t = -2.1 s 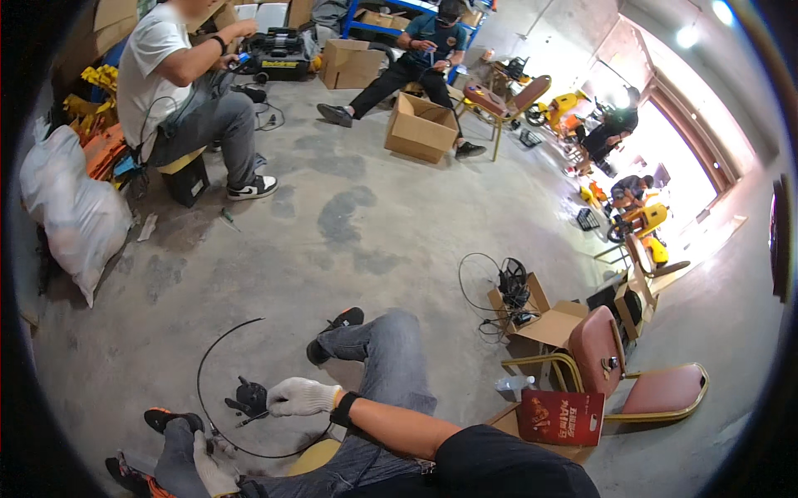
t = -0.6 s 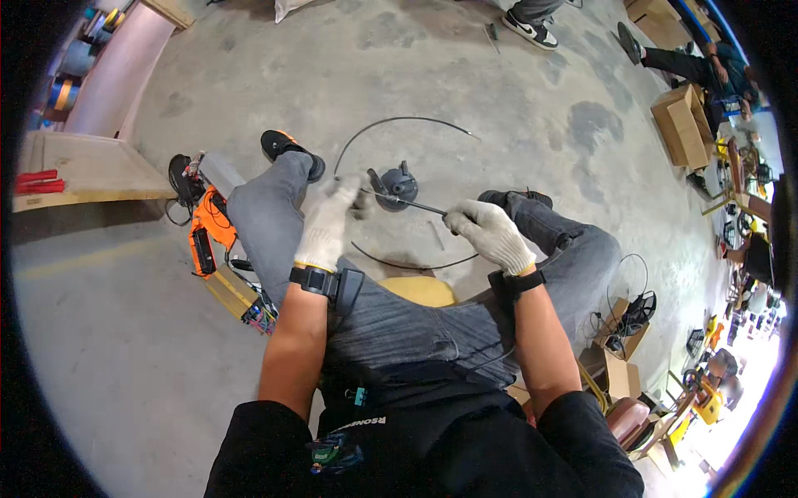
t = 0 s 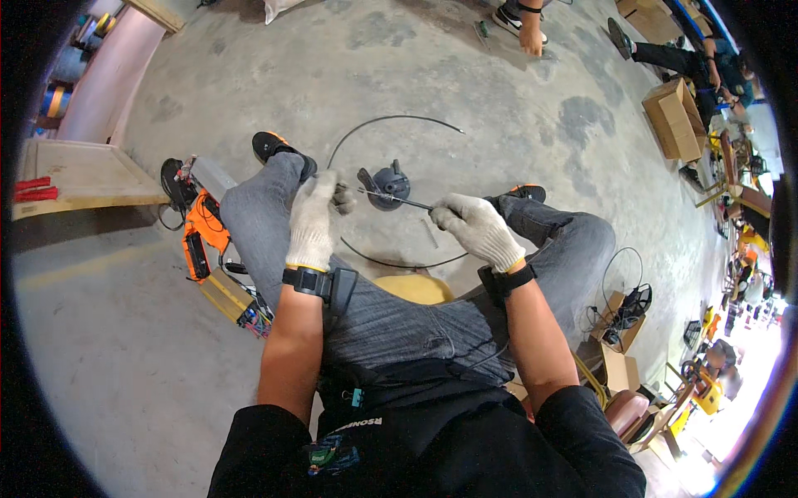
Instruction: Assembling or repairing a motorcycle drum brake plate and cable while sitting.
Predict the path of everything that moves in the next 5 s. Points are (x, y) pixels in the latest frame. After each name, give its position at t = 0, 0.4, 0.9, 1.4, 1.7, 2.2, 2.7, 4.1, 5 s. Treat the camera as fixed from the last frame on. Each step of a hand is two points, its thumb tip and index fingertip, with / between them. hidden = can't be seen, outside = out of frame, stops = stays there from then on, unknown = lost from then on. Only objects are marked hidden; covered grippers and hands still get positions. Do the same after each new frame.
left hand: (330, 171)/(341, 174) (369, 186)/(376, 191) (367, 185)/(374, 192) (318, 169)/(327, 170) (328, 168)/(336, 161) (327, 167)/(331, 163) (354, 173)/(358, 175) (309, 166)/(317, 165) (359, 180)/(364, 178)

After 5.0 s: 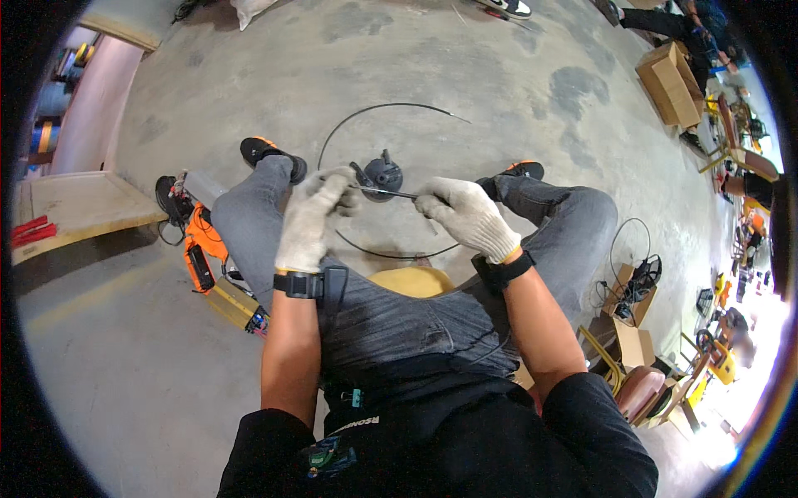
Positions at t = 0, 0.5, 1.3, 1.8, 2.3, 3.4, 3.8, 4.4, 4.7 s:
left hand: (342, 177)/(349, 174) (301, 166)/(312, 165) (348, 176)/(356, 175) (344, 172)/(353, 172) (375, 197)/(383, 186) (346, 164)/(366, 185) (383, 191)/(387, 190) (353, 169)/(367, 178) (381, 189)/(387, 189)
right hand: (424, 203)/(421, 198) (429, 199)/(428, 192) (427, 202)/(425, 199) (426, 203)/(425, 198) (425, 204)/(425, 200) (397, 211)/(397, 205) (401, 207)/(402, 201) (403, 207)/(403, 203) (405, 211)/(405, 209)

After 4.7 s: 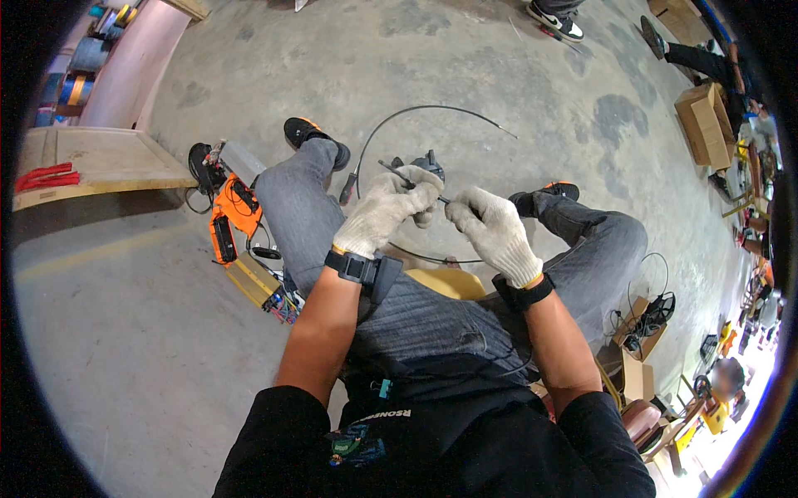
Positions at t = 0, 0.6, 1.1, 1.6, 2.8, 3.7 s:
black brake cable: (408, 251) (407, 252) (401, 248) (410, 251) (412, 246) (406, 174)
left hand: (435, 187)/(439, 188) (428, 177)/(430, 189) (408, 162)/(418, 171) (431, 180)/(437, 184) (269, 60)/(294, 56) (382, 47)/(398, 66)
right hand: (454, 212)/(454, 210) (442, 207)/(443, 203) (452, 206)/(452, 203) (447, 204)/(447, 201) (434, 214)/(443, 216) (429, 230)/(419, 206)

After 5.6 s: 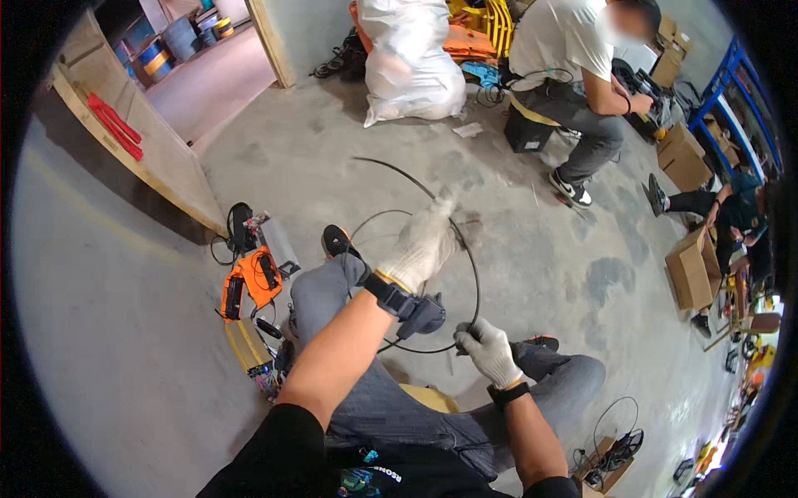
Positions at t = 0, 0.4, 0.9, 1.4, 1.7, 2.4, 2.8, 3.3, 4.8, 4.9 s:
black brake cable: (430, 351) (426, 346) (433, 350) (427, 347) (423, 346) (413, 338) (409, 336) (408, 335) (416, 340) (417, 340)
left hand: (455, 208)/(453, 196) (450, 219)/(456, 217) (468, 265)/(476, 260) (463, 260)/(471, 254) (438, 233)/(449, 231) (411, 230)/(419, 225) (403, 240)/(412, 227) (408, 244)/(417, 235) (437, 292)/(447, 280) (435, 291)/(444, 277)
right hand: (463, 332)/(464, 326) (472, 330)/(471, 327) (481, 330)/(477, 330) (481, 333)/(479, 330) (483, 332)/(480, 330) (485, 332)/(484, 330) (491, 329)/(485, 328) (487, 333)/(485, 330) (470, 340)/(470, 337) (470, 339)/(470, 337)

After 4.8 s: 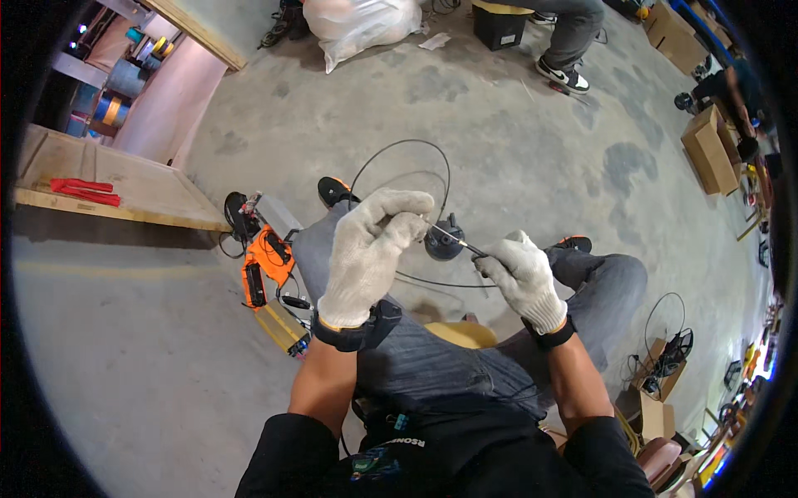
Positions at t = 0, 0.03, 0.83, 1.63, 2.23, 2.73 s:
black brake cable: (418, 279) (418, 279) (415, 277) (396, 272) (460, 197) (499, 203)
left hand: (421, 220)/(429, 202) (417, 219)/(425, 200) (419, 220)/(421, 209) (484, 301)/(480, 292) (440, 232)/(442, 217) (460, 215)/(468, 202)
right hand: (482, 263)/(482, 259) (482, 263)/(482, 259) (478, 274)/(478, 265) (648, 163)/(639, 155) (583, 192)/(567, 197) (588, 187)/(573, 185)

